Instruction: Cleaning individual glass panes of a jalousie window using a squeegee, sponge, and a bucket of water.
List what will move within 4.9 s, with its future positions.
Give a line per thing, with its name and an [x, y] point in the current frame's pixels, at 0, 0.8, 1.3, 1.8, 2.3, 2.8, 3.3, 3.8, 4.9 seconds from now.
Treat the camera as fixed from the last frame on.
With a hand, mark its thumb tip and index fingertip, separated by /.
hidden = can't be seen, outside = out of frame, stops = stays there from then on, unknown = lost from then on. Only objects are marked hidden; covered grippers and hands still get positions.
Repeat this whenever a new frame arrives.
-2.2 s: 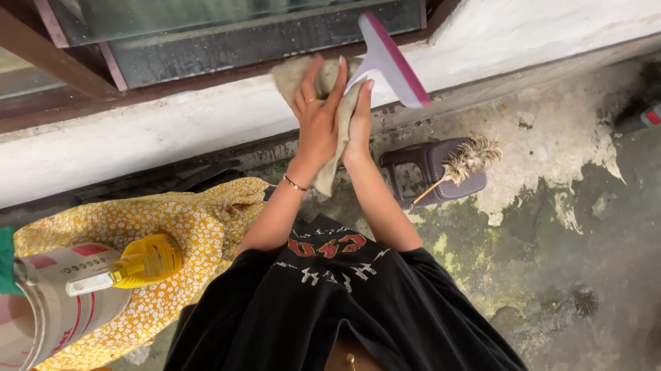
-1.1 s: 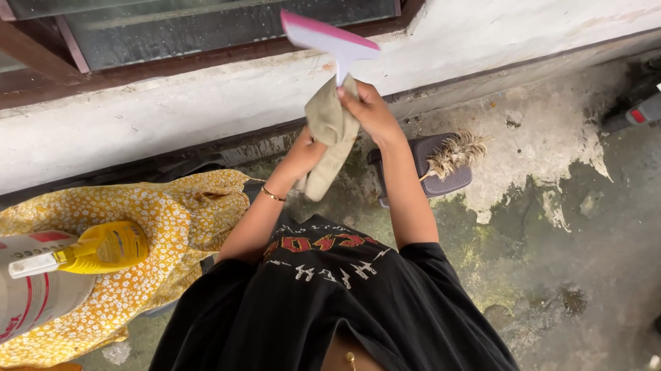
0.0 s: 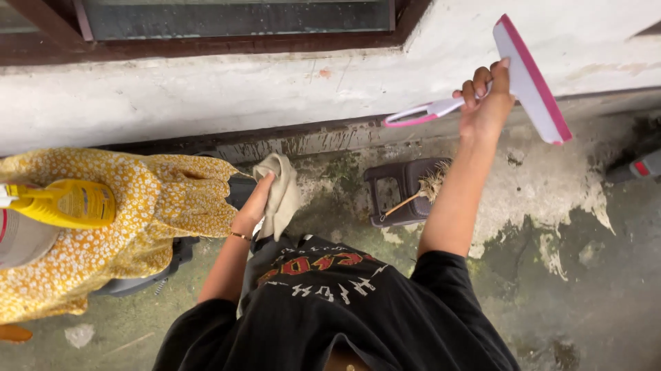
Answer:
pink and white squeegee: [506, 82] [330, 62] [305, 51] [283, 45] outside outside outside outside outside
beige cloth: [279, 194] [291, 115] [291, 116] [299, 121] [237, 68] [232, 34] [266, 49] [173, 31] outside
left hand: [273, 171]/[279, 168] [254, 92]/[301, 75] [272, 77]/[304, 73] [304, 102]/[306, 61] [259, 38]/outside [260, 17]/outside [250, 20]/outside [215, 39]/[215, 24] [175, 78]/[181, 69]
right hand: [495, 59]/[485, 72] [316, 72]/[330, 46] [299, 61]/[303, 41] [271, 56]/[270, 26] [273, 60]/[258, 66] [260, 54]/[255, 13] [254, 49]/[255, 0] [174, 38]/outside outside

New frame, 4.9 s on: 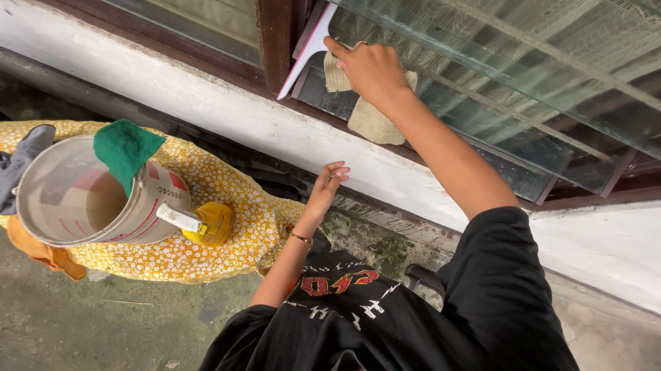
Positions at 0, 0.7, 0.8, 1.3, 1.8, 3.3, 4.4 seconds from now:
pink and white squeegee: [322, 44] [328, 42] [325, 36] [345, 102] [460, 203] [488, 220] [483, 227]
beige cloth: [372, 111] [392, 105] [388, 101] [384, 149] [446, 240] [471, 259] [464, 264]
left hand: [339, 172]/[344, 163] [278, 48]/[284, 59] [282, 43]/[291, 60] [314, 57]/[307, 60] [349, 59]/[347, 61] [350, 52]/[350, 59] [350, 53]/[352, 61]
right hand: [342, 65]/[328, 39] [351, 58]/[335, 35] [347, 57]/[332, 34] [366, 127]/[355, 101] [456, 229]/[465, 211] [482, 246]/[494, 229] [476, 251]/[489, 234]

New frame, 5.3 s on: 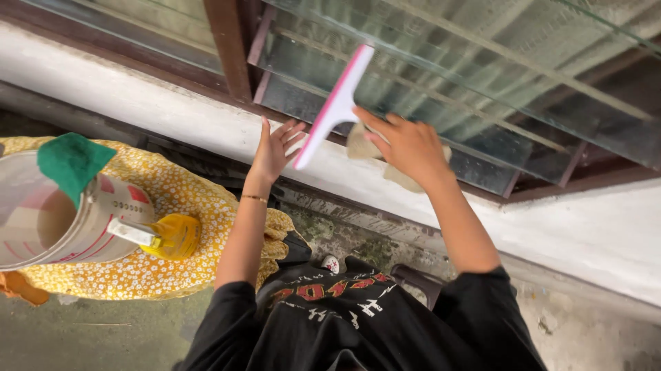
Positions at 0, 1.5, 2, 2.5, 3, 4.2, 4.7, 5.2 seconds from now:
pink and white squeegee: [346, 110] [291, 51] [309, 57] [332, 63] [354, 70] [397, 85] [409, 93] [425, 105]
beige cloth: [384, 158] [350, 112] [367, 116] [384, 127] [402, 133] [435, 155] [443, 163] [455, 176]
left hand: [262, 111]/[293, 115] [260, 52]/[266, 67] [262, 50]/[267, 64] [261, 49]/[267, 62] [262, 50]/[268, 63] [261, 48]/[269, 61] stops
right hand: [369, 136]/[353, 114] [317, 71]/[297, 50] [335, 75]/[317, 55] [358, 83]/[340, 62] [379, 92]/[362, 69] [415, 110]/[403, 86] [426, 118]/[415, 93] [441, 132]/[432, 106]

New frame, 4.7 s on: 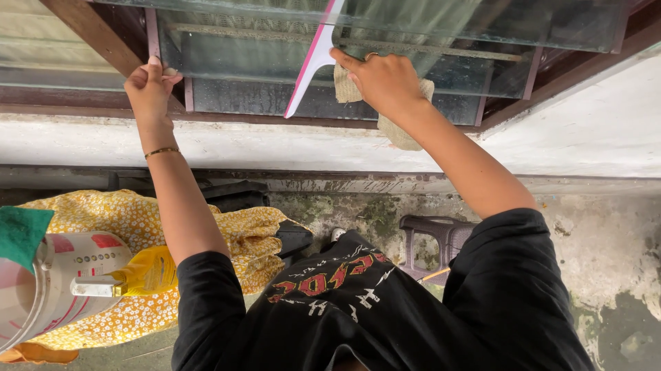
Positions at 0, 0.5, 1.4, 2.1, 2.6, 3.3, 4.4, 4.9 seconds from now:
pink and white squeegee: [327, 54] [349, 62] [380, 68] [422, 69] [435, 68] [461, 64] [468, 82] [464, 88]
beige cloth: [388, 117] [405, 127] [430, 135] [464, 141] [475, 141] [490, 142] [469, 163] [459, 172]
right hand: [356, 75]/[334, 52] [376, 85]/[357, 60] [402, 92]/[386, 66] [442, 95]/[429, 68] [455, 94]/[443, 65] [480, 92]/[471, 63] [475, 111]/[481, 81] [466, 118]/[477, 88]

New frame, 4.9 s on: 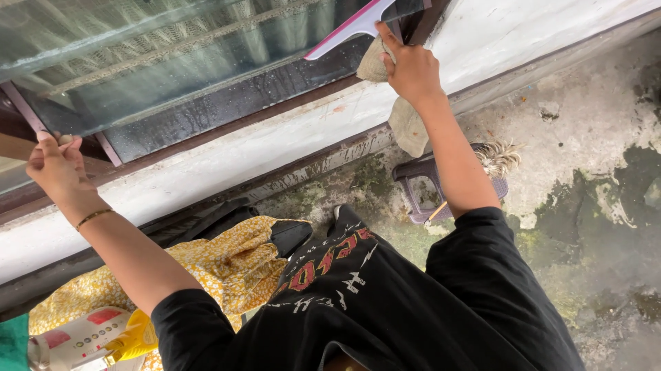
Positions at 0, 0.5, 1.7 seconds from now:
pink and white squeegee: [369, 26] [371, 37] [428, 139]
beige cloth: [402, 111] [401, 120] [412, 196]
left hand: [40, 133]/[73, 144] [47, 138]/[59, 143] [45, 131]/[73, 132]
right hand: [385, 55]/[381, 20] [386, 67]/[383, 35] [428, 158]/[434, 143]

